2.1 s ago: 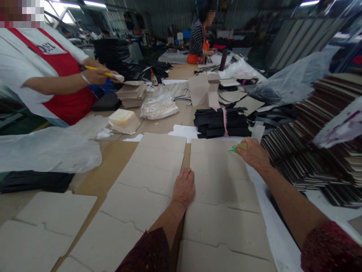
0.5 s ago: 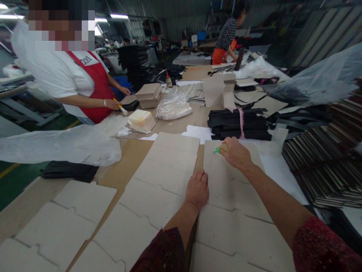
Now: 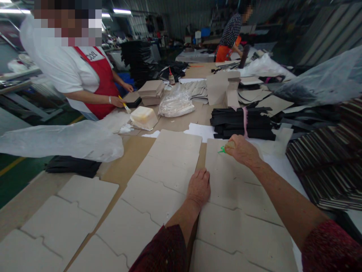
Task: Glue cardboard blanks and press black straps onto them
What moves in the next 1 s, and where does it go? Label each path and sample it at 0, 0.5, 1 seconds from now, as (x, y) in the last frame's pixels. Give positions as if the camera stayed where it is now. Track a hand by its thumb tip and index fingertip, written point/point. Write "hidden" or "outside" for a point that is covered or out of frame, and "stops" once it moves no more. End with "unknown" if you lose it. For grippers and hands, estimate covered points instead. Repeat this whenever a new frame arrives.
glue bottle with green nozzle: (230, 147) (254, 167) outside
right hand: (227, 147)/(229, 145) (260, 163)/(256, 162) outside

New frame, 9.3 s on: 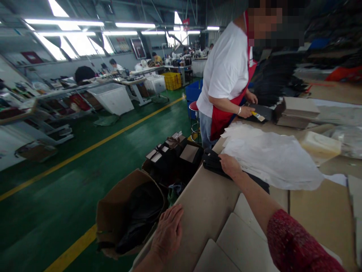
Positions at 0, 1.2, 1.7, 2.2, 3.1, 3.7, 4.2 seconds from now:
small bunch of black straps: hidden hidden hidden (210, 148) (214, 164) (216, 162) (219, 159)
right hand: (221, 161)/(219, 158) (215, 160)/(217, 157) (213, 158)/(215, 156) (214, 153)/(215, 151) (220, 172)/(219, 165) (222, 165)/(220, 167) (216, 155)/(217, 153)

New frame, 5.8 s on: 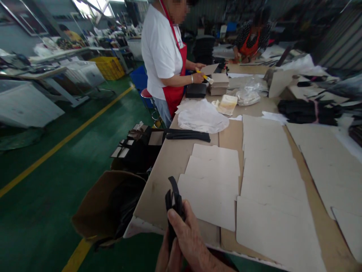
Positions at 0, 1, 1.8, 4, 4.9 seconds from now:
small bunch of black straps: (174, 212) (184, 242) (210, 227) hidden (165, 187)
single black strap: hidden hidden (233, 203) hidden (181, 197)
right hand: (172, 210)/(172, 212) (213, 226)/(208, 214) (241, 197)/(236, 196) unknown

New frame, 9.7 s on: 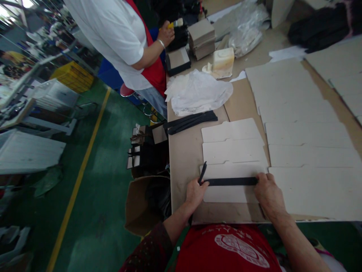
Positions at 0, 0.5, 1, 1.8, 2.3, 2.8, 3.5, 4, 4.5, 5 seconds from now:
small bunch of black straps: (199, 184) (199, 182) (208, 183) (207, 181) (205, 180) (201, 186) (176, 208) (200, 199) (198, 200) (204, 199)
single black strap: (231, 181) (230, 182) (233, 181) (232, 181) (234, 182) (228, 183) (206, 210) (213, 208) stops
grey cardboard blank: (232, 183) (232, 183) (232, 183) (232, 183) (234, 183) (229, 184) (207, 210) stops
left hand: (207, 183)/(205, 183) (206, 183)/(204, 183) (207, 183)/(208, 182) (211, 182)/(209, 181) (210, 181)/(207, 180) (202, 189)/(201, 185) (188, 189)/(190, 195) (217, 201)/(214, 197) (215, 207)/(213, 201) (223, 196)/(219, 196)
right hand: (262, 181)/(257, 179) (261, 181)/(257, 179) (262, 181)/(257, 178) (254, 179)/(257, 179) (257, 178)/(260, 177) (257, 173)/(259, 167) (224, 185)/(224, 189) (215, 181)/(211, 170) (214, 185)/(210, 171) (218, 178)/(214, 167)

